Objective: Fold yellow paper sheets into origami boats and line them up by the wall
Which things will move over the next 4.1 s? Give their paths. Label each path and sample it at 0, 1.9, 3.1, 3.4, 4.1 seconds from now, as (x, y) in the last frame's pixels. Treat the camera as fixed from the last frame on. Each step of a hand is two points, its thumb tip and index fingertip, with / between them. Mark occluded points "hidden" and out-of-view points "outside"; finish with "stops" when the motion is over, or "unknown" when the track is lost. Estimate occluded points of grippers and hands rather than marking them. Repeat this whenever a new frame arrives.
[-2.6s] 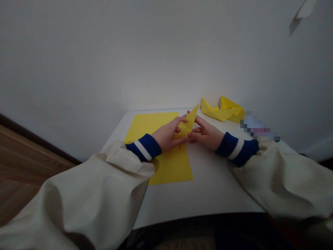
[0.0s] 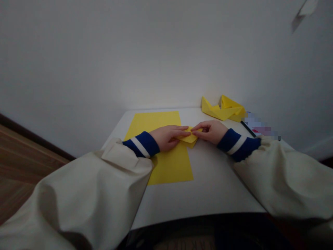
yellow origami paper boat: (189, 137) (187, 133) (187, 135) (188, 135) (187, 123)
right hand: (193, 133)/(192, 132) (188, 139)/(202, 137) (186, 146)/(187, 126) (189, 135)/(188, 126) (192, 125)/(187, 120)

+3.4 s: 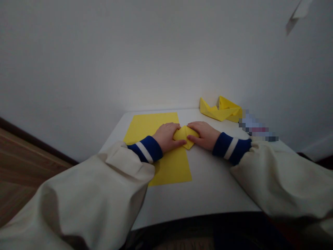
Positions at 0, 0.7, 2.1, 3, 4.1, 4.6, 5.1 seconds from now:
yellow origami paper boat: (186, 137) (185, 126) (185, 123) (187, 136) (186, 134) (187, 136) (185, 133)
left hand: (185, 142)/(181, 129) (185, 127)/(185, 125) (181, 124)/(179, 124) (175, 126)/(179, 125) (175, 129)/(165, 133) (177, 133)/(173, 132) (178, 137)/(175, 132)
right hand: (187, 137)/(187, 128) (190, 128)/(185, 123) (193, 123)/(190, 122) (199, 124)/(195, 125) (198, 131)/(205, 132) (197, 135)/(200, 134) (195, 134)/(196, 134)

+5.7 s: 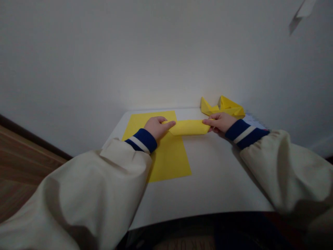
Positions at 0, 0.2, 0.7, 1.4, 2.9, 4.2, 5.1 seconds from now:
yellow origami paper boat: (189, 128) (188, 129) (188, 131) (187, 131) (187, 131) (187, 132) (187, 135)
left hand: (176, 122)/(168, 129) (175, 123)/(167, 128) (172, 126)/(169, 127) (184, 131)/(181, 127) (187, 137)/(183, 128) (185, 138)/(181, 127) (175, 139)/(173, 128)
right hand: (201, 121)/(208, 126) (200, 123)/(208, 125) (199, 126)/(206, 129) (191, 132)/(189, 125) (186, 136)/(187, 129) (188, 140)/(188, 129) (200, 141)/(202, 130)

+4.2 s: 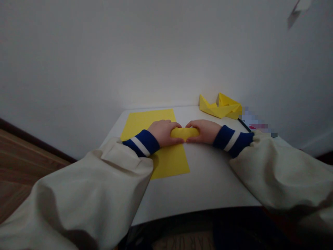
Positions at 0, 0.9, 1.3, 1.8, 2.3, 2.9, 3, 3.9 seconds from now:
yellow origami paper boat: (185, 134) (185, 136) (185, 137) (184, 137) (185, 133) (188, 132) (188, 132) (192, 133)
left hand: (184, 140)/(180, 129) (174, 141)/(172, 130) (170, 139)/(167, 131) (160, 133)/(163, 130) (177, 135)/(172, 127) (178, 136)/(179, 124) (178, 136)/(182, 121) (179, 129)/(180, 129)
right hand: (186, 141)/(186, 130) (198, 142)/(200, 131) (202, 136)/(208, 133) (204, 133)/(209, 135) (203, 126)/(207, 128) (194, 122)/(191, 127) (192, 127)/(189, 127) (189, 131)/(186, 132)

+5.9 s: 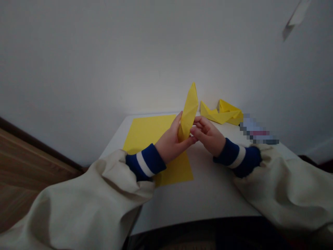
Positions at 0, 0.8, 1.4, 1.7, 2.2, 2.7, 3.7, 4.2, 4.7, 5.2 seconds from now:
yellow origami paper boat: (189, 113) (186, 110) (189, 121) (189, 124) (188, 114) (190, 115) (196, 119) (197, 119) (195, 117) (192, 115)
right hand: (189, 129)/(190, 124) (190, 128)/(193, 115) (194, 131)/(189, 126) (194, 133)/(182, 131) (190, 132)/(194, 106) (190, 133)/(196, 103) (195, 136)/(189, 111) (191, 134)/(186, 115) (189, 131)/(188, 109) (189, 133)/(189, 110)

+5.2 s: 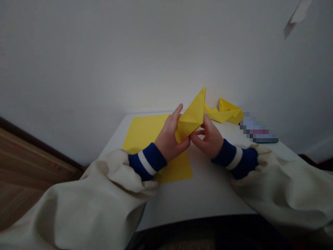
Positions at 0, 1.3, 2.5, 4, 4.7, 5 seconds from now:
yellow origami paper boat: (191, 117) (189, 131) (186, 131) (182, 134) (185, 137) (184, 139)
left hand: (191, 138)/(183, 106) (194, 133)/(191, 121) (181, 123)/(193, 124) (165, 119)/(172, 116) (172, 134)/(174, 135) (170, 136)/(173, 138)
right hand: (188, 135)/(189, 112) (191, 129)/(181, 125) (195, 125)/(180, 125) (191, 139)/(192, 139) (198, 136)/(195, 131) (197, 141)/(197, 141)

